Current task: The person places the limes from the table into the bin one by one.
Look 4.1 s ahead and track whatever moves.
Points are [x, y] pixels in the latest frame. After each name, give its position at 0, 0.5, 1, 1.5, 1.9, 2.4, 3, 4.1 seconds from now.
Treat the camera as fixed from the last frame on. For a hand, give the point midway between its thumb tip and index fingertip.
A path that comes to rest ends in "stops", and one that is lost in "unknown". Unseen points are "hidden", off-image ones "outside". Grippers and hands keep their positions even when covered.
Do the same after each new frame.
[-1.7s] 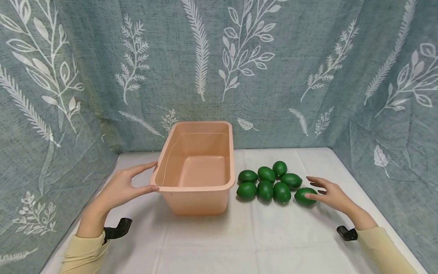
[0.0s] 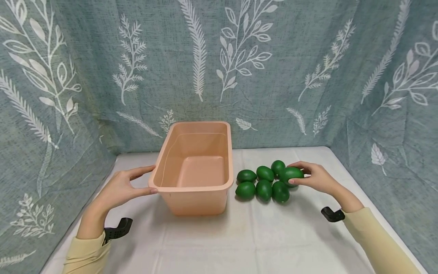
green lime: [292, 177] [275, 161] [255, 150] [232, 144] [215, 146] [194, 181] hidden hidden
right hand: [278, 173] [263, 159] [243, 147] [221, 143] [204, 144] [192, 143] [225, 142] [271, 160]

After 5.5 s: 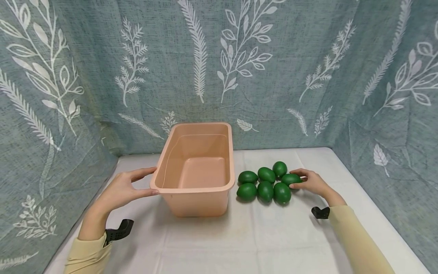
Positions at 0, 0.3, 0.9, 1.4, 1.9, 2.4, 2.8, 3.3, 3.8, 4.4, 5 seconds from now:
green lime: [292, 180] [292, 181] [297, 180] [300, 173] [290, 160] [272, 148] [256, 140] [234, 137] [213, 143] [184, 181] [184, 181]
right hand: [279, 177] [280, 178] [284, 177] [286, 170] [277, 158] [260, 146] [245, 138] [224, 136] [202, 141] [205, 139] [237, 141]

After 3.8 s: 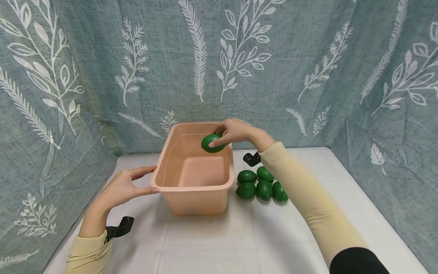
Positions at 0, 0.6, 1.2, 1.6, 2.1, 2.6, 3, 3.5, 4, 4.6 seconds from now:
green lime: [214, 143] [184, 181] stops
green lime: [279, 192] [279, 192] [279, 192] [279, 192] [279, 192] [279, 192] [281, 191] [282, 191] [286, 187] [279, 170]
right hand: [202, 140] [205, 138] [237, 141] [253, 151] [270, 166] [277, 180] [272, 186] [271, 187] [274, 184] [267, 168]

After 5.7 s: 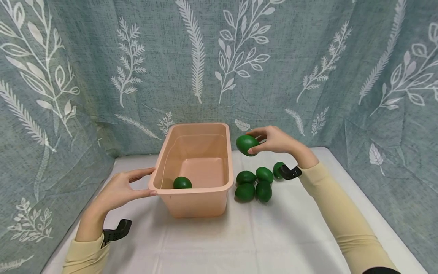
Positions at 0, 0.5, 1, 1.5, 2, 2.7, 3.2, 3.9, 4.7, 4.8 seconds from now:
green lime: [247, 145] [229, 140] [209, 144] [211, 171] stops
right hand: [237, 143] [219, 139] [200, 142] [199, 140] [223, 141] [251, 147] [263, 154] [269, 164] stops

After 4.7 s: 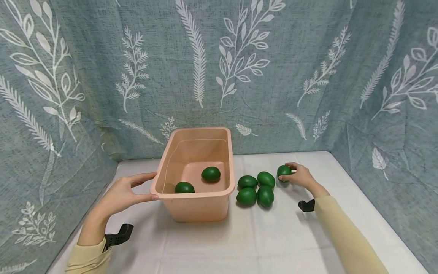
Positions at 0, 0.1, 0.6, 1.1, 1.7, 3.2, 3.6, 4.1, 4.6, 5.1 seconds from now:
green lime: [284, 174] [284, 172] [284, 165] [276, 155] [258, 145] [199, 157] [213, 187] stops
right hand: [272, 169] [272, 168] [272, 161] [264, 152] [247, 143] [190, 148] [202, 148] [228, 152] [252, 168] [261, 187]

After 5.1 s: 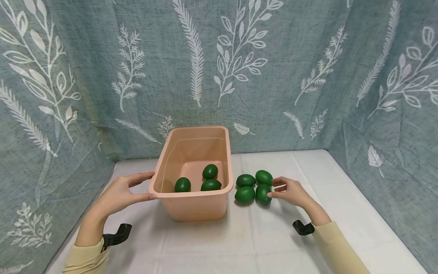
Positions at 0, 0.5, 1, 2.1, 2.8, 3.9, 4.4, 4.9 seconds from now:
green lime: [264, 194] [263, 194] [262, 194] [264, 183] [238, 154] [188, 188] hidden hidden
right hand: [259, 186] [253, 190] [253, 191] [252, 179] [227, 153] [213, 144] [240, 149] [253, 168]

